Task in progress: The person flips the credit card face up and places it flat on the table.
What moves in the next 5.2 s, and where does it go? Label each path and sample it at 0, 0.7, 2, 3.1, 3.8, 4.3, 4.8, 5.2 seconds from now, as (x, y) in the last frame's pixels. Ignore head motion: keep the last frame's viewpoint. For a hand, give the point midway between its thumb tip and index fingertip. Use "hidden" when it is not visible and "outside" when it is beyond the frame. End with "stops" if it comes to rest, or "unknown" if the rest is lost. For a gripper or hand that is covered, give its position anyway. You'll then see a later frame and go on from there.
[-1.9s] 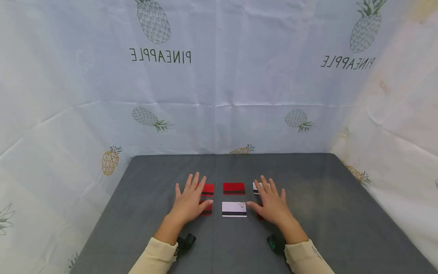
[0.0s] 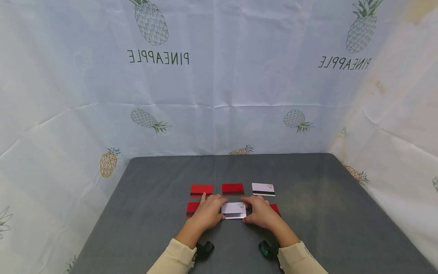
red VIP card: (274, 209) (274, 209) (274, 209) (274, 209) (274, 209) (274, 209) (274, 209) (270, 217)
left hand: (226, 212) (229, 211) (237, 211) (227, 212) (226, 212) unknown
right hand: (241, 214) (239, 212) (233, 208) (240, 213) (240, 214) (256, 215) (274, 218) (274, 219)

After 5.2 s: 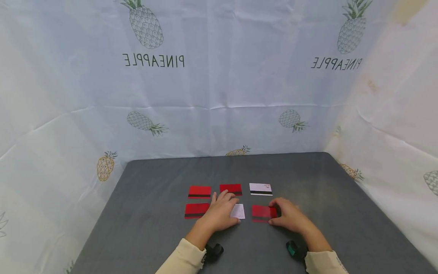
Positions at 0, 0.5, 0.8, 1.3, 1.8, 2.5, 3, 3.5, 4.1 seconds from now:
red VIP card: (264, 214) (263, 213) (263, 213) (263, 208) (261, 207) (260, 206) (260, 205) (258, 207) (261, 211)
left hand: (239, 213) (255, 218) (255, 218) (256, 214) (259, 213) (263, 213) (263, 212) (258, 211) (255, 213)
right hand: (271, 218) (269, 217) (271, 219) (267, 215) (259, 213) (261, 210) (263, 208) (267, 213) (270, 216)

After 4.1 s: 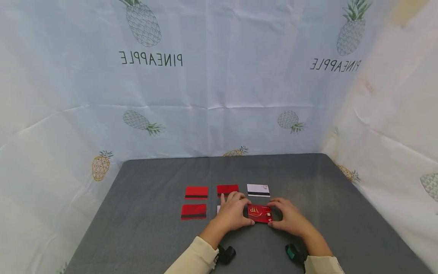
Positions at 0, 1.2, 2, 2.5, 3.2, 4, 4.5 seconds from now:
left hand: (253, 215) (247, 213) (189, 214) (184, 214) (183, 214) (185, 214) (190, 210)
right hand: (268, 217) (271, 215) (246, 216) (251, 218) (211, 211) (200, 213) (194, 212)

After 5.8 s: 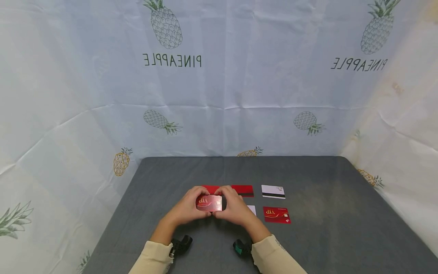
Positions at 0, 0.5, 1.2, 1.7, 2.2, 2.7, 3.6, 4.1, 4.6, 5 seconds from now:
left hand: (210, 208) (203, 210) (203, 213) (202, 210) (202, 190) (203, 192) (207, 192) stops
right hand: (213, 207) (213, 211) (214, 214) (214, 214) (214, 213) (216, 193) (212, 191) (210, 189) (208, 189) (212, 192)

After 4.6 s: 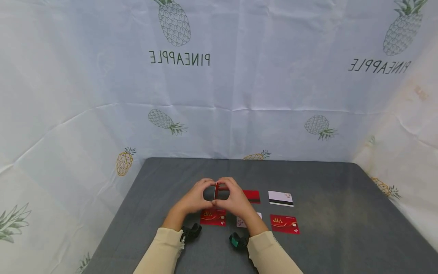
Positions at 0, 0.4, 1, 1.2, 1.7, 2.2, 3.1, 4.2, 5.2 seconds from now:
red card with pink circle design: (217, 191) (215, 194) (215, 194) (216, 194) (216, 195) (215, 196) (215, 197) (210, 197) (210, 197)
left hand: (216, 197) (214, 198) (211, 196) (210, 196) (208, 196) (207, 198) (207, 196) (239, 200) (241, 199)
right hand: (213, 194) (217, 197) (219, 197) (220, 197) (221, 197) (221, 198) (241, 196) (256, 200) (254, 199)

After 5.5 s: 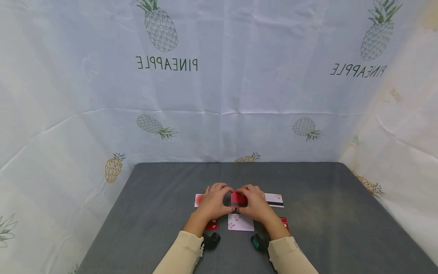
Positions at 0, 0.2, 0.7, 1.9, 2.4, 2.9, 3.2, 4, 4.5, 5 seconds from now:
right hand: (237, 203) (236, 202) (234, 200) (240, 201) (243, 202) (242, 205) (243, 205) (243, 204) (272, 201) (276, 207)

